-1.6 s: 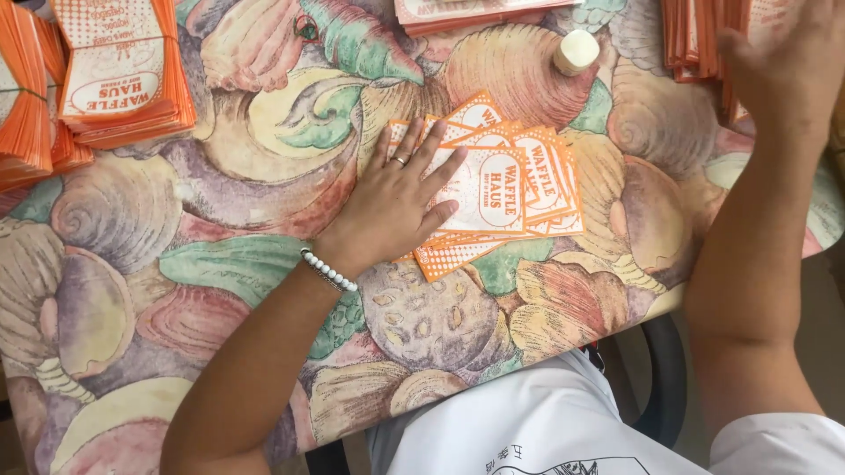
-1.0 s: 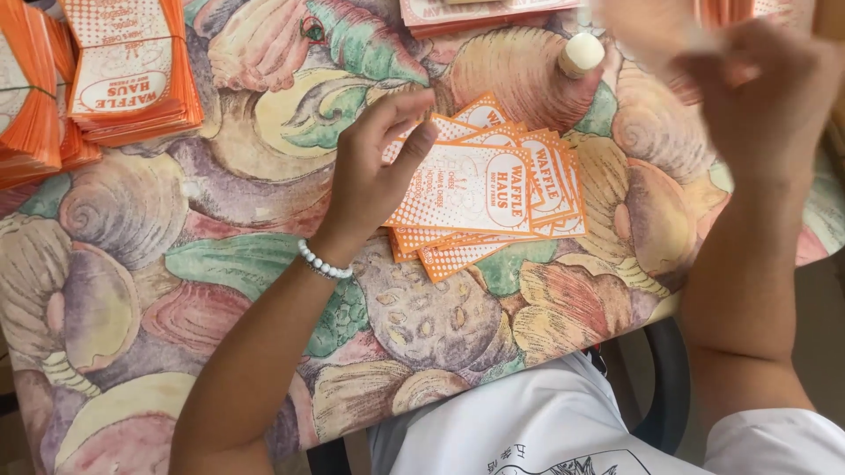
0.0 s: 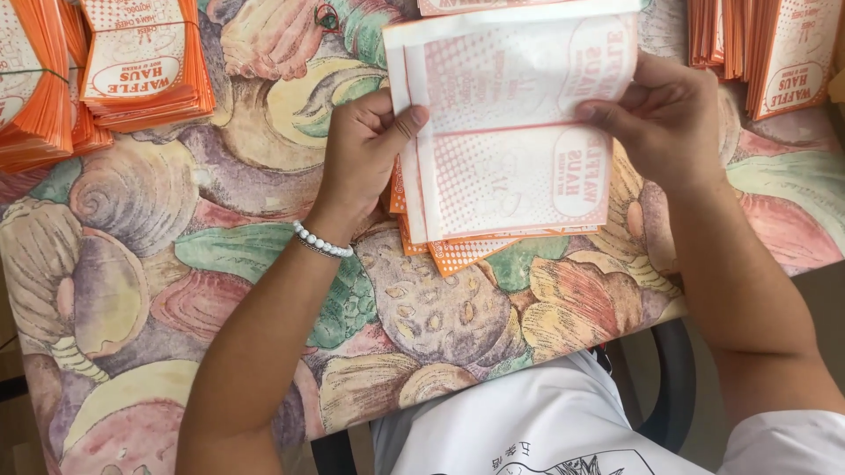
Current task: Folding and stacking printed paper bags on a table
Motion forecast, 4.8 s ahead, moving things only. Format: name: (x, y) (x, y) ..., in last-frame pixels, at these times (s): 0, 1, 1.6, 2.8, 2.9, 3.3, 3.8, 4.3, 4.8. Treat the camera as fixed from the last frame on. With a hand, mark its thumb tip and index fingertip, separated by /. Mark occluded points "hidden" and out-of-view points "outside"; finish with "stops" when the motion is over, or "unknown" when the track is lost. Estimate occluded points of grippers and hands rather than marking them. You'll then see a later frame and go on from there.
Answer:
Waffle Haus paper bag: (508, 129) (588, 83) (588, 83) (588, 83) (588, 83) hidden hidden hidden hidden
Waffle Haus paper bag: hidden (506, 156) (361, 23) hidden hidden hidden hidden hidden hidden
Waffle Haus paper bag: hidden hidden (768, 25) (492, 140) (512, 144) (541, 123) (541, 123) hidden hidden
Waffle Haus paper bag: hidden hidden hidden hidden hidden hidden outside (539, 134) (550, 118)
left hand: (428, 112)/(427, 123) (432, 138)/(440, 118) (287, 37)/(278, 7) (411, 118)/(465, 121) (417, 109)/(467, 95) (491, 169)/(505, 122) (493, 109)/(483, 105) (486, 110)/(463, 133) (451, 103)/(448, 127)
right hand: (581, 112)/(590, 76) (577, 139)/(560, 133) outside/(811, 23) (703, 45)/outside (692, 63)/outside (768, 91)/(788, 76) (763, 37)/(769, 62) (613, 161)/(667, 23) (614, 95)/(627, 62)

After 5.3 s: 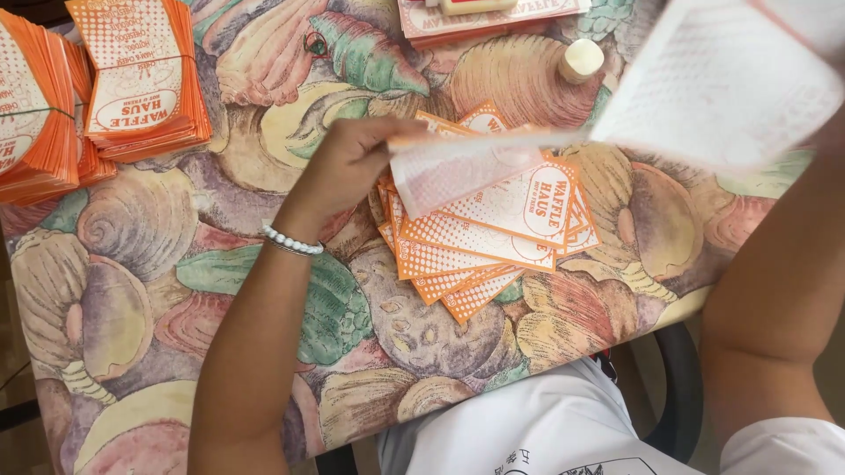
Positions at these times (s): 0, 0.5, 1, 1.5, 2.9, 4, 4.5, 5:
Waffle Haus paper bag: (475, 161) (492, 176) (492, 176) (492, 176) hidden hidden hidden hidden
Waffle Haus paper bag: (720, 79) (563, 95) (546, 117) (543, 85) hidden hidden hidden hidden
Waffle Haus paper bag: hidden hidden hidden (661, 74) (490, 164) (492, 154) (496, 155) (499, 167)
left hand: (401, 141)/(430, 140) (416, 135)/(427, 89) (445, 132)/(407, 160) (420, 123)/(404, 115) (485, 181)/(475, 130) (451, 201)/(453, 215) (449, 207)/(448, 216) (481, 204)/(490, 149)
right hand: (740, 52)/(752, 18) (630, 122)/(612, 94) (637, 129)/(612, 121) (695, 80)/(718, 118) (597, 165)/(596, 93) (538, 212)/(509, 196) (526, 208)/(523, 201) (736, 58)/(777, 23)

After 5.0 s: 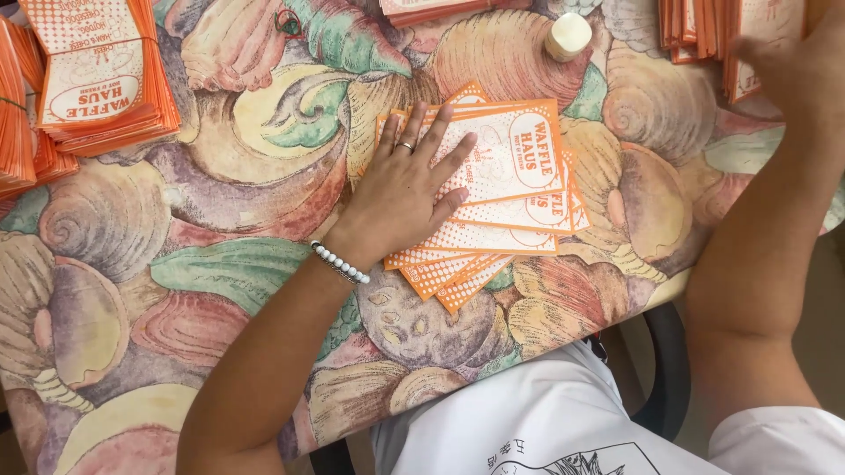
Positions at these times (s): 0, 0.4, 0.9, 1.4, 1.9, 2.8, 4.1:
Waffle Haus paper bag: hidden hidden (756, 34) (498, 161) (492, 117) (453, 156) hidden
Waffle Haus paper bag: hidden hidden hidden hidden hidden (550, 69) (496, 164)
left hand: (468, 193)/(476, 135) (468, 188)/(459, 149) (460, 152)/(451, 122) (449, 142)/(418, 159) (410, 106)/(412, 106) (383, 119)/(414, 79) (419, 124)/(436, 90)
right hand: (726, 33)/outside (700, 43)/(772, 29) (772, 21)/(799, 46) (507, 194)/(534, 119) (554, 108)/(565, 75) (592, 109)/(583, 100) (576, 159)/(521, 102)

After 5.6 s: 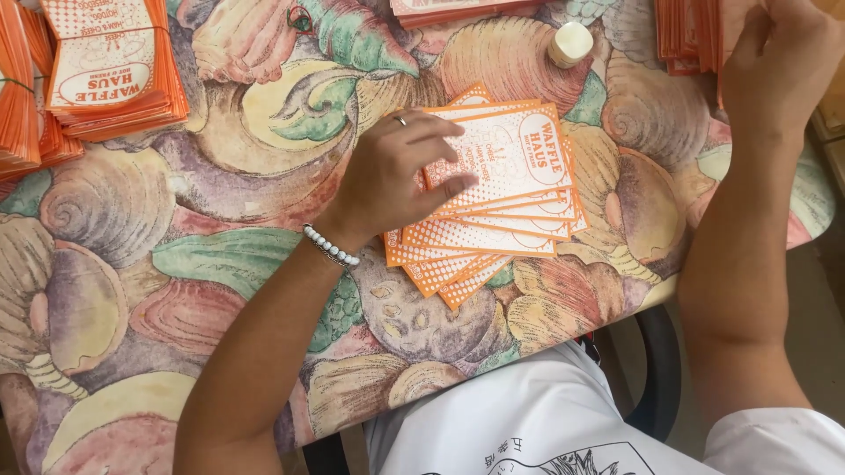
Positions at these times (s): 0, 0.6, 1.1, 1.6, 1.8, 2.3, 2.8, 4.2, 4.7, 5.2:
Waffle Haus paper bag: hidden (508, 142) (513, 119) (481, 173) (481, 174) hidden hidden hidden hidden hidden
Waffle Haus paper bag: hidden hidden hidden (731, 32) (585, 87) (485, 138) (473, 167) hidden hidden hidden
Waffle Haus paper bag: hidden hidden hidden hidden hidden (673, 90) (499, 115) (513, 177) (536, 126) (476, 95)
left hand: (475, 182)/(457, 160) (453, 114)/(437, 130) (428, 109)/(416, 140) (393, 161)/(442, 157) (400, 129)/(432, 87) (403, 118)/(418, 109) (367, 98)/(404, 110) (468, 155)/(472, 131) (443, 119)/(449, 115) (395, 89)/(398, 80)
right hand: (761, 18)/(764, 51) (593, 145)/(641, 20) (581, 107)/(589, 81) (781, 82)/(754, 90) (632, 98)/(632, 87) (685, 98)/(679, 80) (557, 156)/(529, 133) (542, 177)/(553, 129) (573, 108)/(619, 32) (745, 83)/(746, 93)

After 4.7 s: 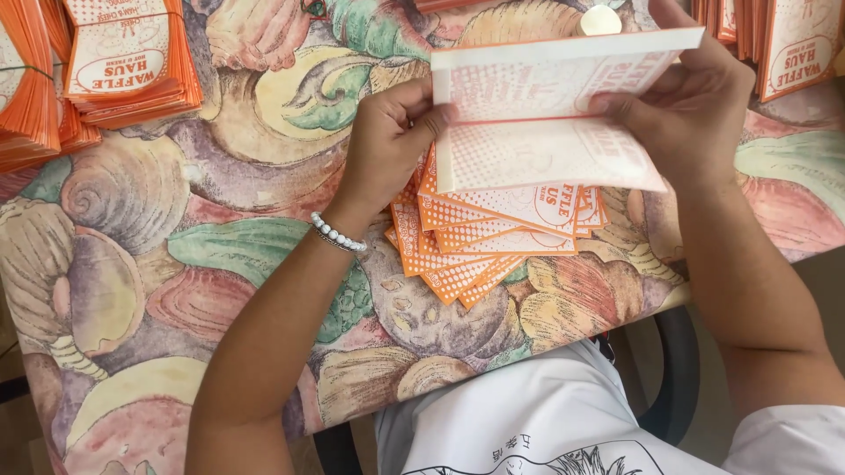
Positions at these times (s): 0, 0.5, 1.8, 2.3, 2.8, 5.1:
Waffle Haus paper bag: (554, 116) (492, 82) hidden hidden hidden hidden
Waffle Haus paper bag: hidden (756, 109) (533, 128) (516, 156) (527, 174) hidden
left hand: (456, 108)/(462, 104) (406, 76)/(411, 67) (446, 113)/(446, 99) (412, 99)/(444, 97) (510, 182)/(517, 117) (458, 137)/(485, 152)
right hand: (595, 97)/(648, 14) (784, 70)/(784, 81) unknown

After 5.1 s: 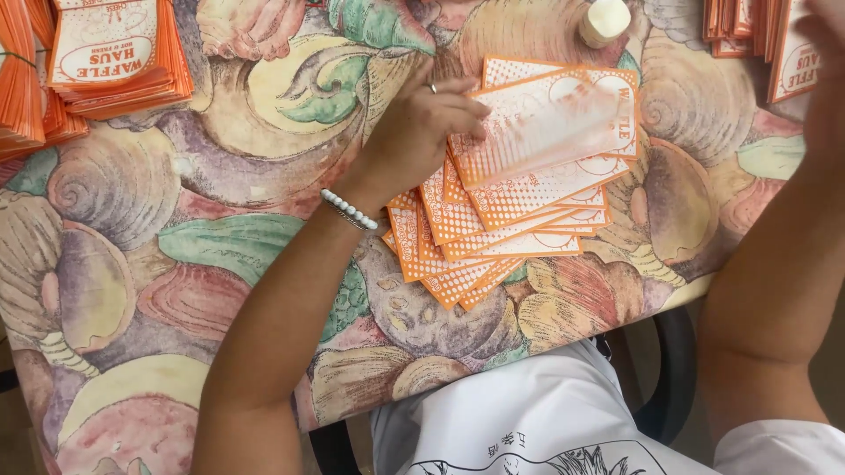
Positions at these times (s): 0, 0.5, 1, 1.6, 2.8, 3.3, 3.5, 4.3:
loose pile of orange printed paper bags: (508, 195) (508, 195) (508, 195) (496, 153) (476, 158) (485, 173) (486, 172) (478, 170)
Waffle Haus paper bag: (535, 125) (531, 146) hidden hidden hidden hidden hidden hidden
Waffle Haus paper bag: hidden (594, 77) (530, 144) (498, 161) hidden hidden hidden hidden
Waffle Haus paper bag: hidden (658, 96) (617, 114) (572, 134) (523, 159) (523, 151) (519, 147) (525, 135)
left hand: (456, 125)/(483, 141) (479, 103)/(478, 94) (449, 136)/(481, 140) (473, 307)/(468, 227) (438, 256)/(363, 139) (450, 263)/(377, 140) (466, 272)/(424, 156) (434, 229)/(419, 253)

